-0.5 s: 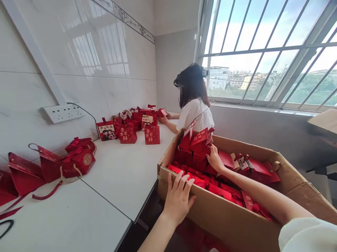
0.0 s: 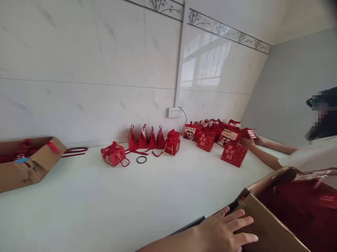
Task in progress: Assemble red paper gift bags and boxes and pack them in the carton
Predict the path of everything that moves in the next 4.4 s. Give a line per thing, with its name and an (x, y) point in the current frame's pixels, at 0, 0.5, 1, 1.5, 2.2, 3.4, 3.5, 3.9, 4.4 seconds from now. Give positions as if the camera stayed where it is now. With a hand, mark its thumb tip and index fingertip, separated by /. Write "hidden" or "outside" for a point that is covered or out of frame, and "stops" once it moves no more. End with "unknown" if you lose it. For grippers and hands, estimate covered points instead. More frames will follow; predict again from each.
red gift box with ribbon bow and gold cord handles: (172, 144) (172, 144) (170, 145) (145, 193) (126, 213) (125, 214) (125, 214) (127, 216) (127, 210)
left hand: (243, 251)/(254, 237) (153, 191)/(159, 193) (152, 191)/(155, 194) (117, 173)/(124, 171) (112, 214)/(113, 213) (117, 204)/(110, 219) (114, 207)/(108, 223) (114, 206)/(113, 215) (133, 237)/(135, 246)

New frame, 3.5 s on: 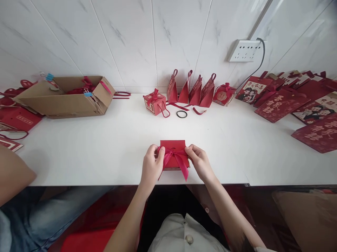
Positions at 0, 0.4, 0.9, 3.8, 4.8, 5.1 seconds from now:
red gift box with ribbon bow and gold cord handles: (173, 155) (176, 157) (182, 155) hidden hidden hidden
red floral gift bag with Chinese characters and ribbon loop: (279, 105) (279, 105) (279, 105) (279, 105) (269, 104) (247, 114)
left hand: (163, 147)/(160, 157) (165, 147)/(163, 152) (195, 181)/(197, 188) (242, 175)/(260, 172) (232, 158)/(230, 158) (234, 144)/(232, 144)
right hand: (185, 146)/(190, 156) (181, 174)/(186, 139) (184, 178)/(208, 142) outside (281, 99)/(285, 97) (261, 104)/(259, 97)

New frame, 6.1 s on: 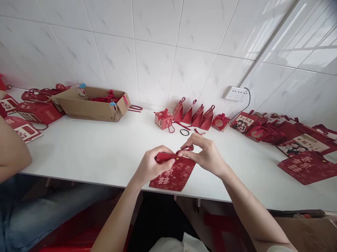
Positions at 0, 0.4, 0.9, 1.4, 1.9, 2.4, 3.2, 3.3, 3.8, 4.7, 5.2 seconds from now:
red floral gift bag with Chinese characters and ribbon loop: (173, 174) (185, 168) (183, 150) (185, 151) (186, 172) (175, 164) (180, 177) (180, 175) (184, 173) (191, 177) (189, 182)
left hand: (174, 159)/(175, 157) (184, 165)/(186, 164) (186, 174)/(189, 180) (187, 175)/(191, 179) (177, 155)/(177, 160) (178, 164)/(174, 153) (175, 154)/(177, 161) (178, 155)/(181, 159) (178, 161)/(184, 157) (184, 174)/(191, 161) (184, 160)/(182, 169)
right hand: (179, 153)/(183, 152) (191, 158)/(189, 156) (205, 175)/(208, 171) (207, 171)/(207, 167) (189, 158)/(184, 156) (173, 163)/(175, 161) (185, 156)/(180, 157) (187, 155)/(182, 157) (186, 160)/(184, 163) (192, 162)/(192, 165) (191, 160)/(193, 161)

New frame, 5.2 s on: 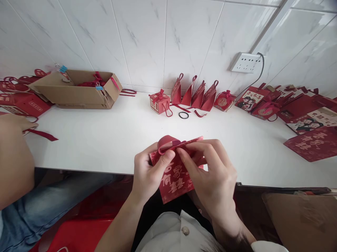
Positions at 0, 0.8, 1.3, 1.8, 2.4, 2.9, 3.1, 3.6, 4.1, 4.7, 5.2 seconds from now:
red floral gift bag with Chinese characters and ribbon loop: (176, 175) (174, 175) (177, 175) (180, 188) (176, 174) (175, 185) (177, 187) (178, 183) (180, 182) (186, 188) (187, 189)
left hand: (173, 149)/(172, 158) (178, 148)/(178, 158) (177, 148)/(176, 166) (175, 145)/(175, 163) (172, 145)/(173, 160) (172, 145)/(171, 167) (173, 144)/(170, 164) (174, 146)/(171, 165) (177, 148)/(176, 156) (181, 155)/(182, 153) (177, 154)/(182, 156)
right hand: (182, 148)/(185, 149) (185, 153)/(183, 154) (186, 154)/(183, 158) (189, 157)/(181, 152) (184, 153)/(179, 154) (190, 161)/(178, 156) (195, 159)/(180, 161) (188, 151)/(183, 148) (186, 149)/(181, 149) (187, 150)/(187, 155) (186, 154)/(185, 157)

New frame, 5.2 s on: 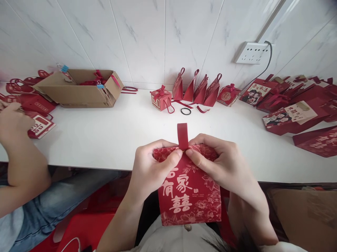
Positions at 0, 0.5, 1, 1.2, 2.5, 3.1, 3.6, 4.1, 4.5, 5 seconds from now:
red floral gift bag with Chinese characters and ribbon loop: (189, 185) (188, 184) (189, 189) (189, 181) hidden hidden (190, 169) (189, 172) (191, 171) (193, 175)

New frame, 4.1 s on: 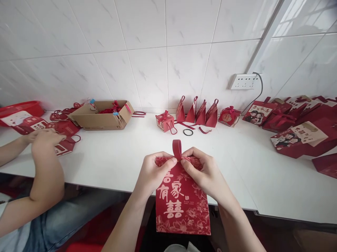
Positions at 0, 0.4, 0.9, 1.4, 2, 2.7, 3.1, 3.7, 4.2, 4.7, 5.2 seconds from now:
red floral gift bag with Chinese characters and ribbon loop: (182, 195) (183, 194) (185, 198) (187, 197) (210, 198) (195, 175) (195, 181) (190, 189) (190, 188) (190, 188) (186, 181)
left hand: (176, 158)/(176, 163) (177, 152)/(177, 159) (181, 151)/(177, 160) (181, 153)/(181, 155) (184, 164)/(193, 160) (186, 171)/(185, 166) (187, 169)/(186, 158) (192, 148)/(189, 153) (192, 149)/(188, 155) (191, 150)/(187, 155) (186, 146)/(182, 153)
right hand: (181, 160)/(182, 164) (182, 162)/(182, 166) (183, 164)/(182, 168) (185, 165)/(184, 169) (217, 149)/(207, 157) (208, 143)/(208, 152) (201, 148)/(201, 155) (192, 158)/(191, 161) (193, 160)/(195, 163) (191, 160)/(195, 164) (191, 157)/(191, 153)

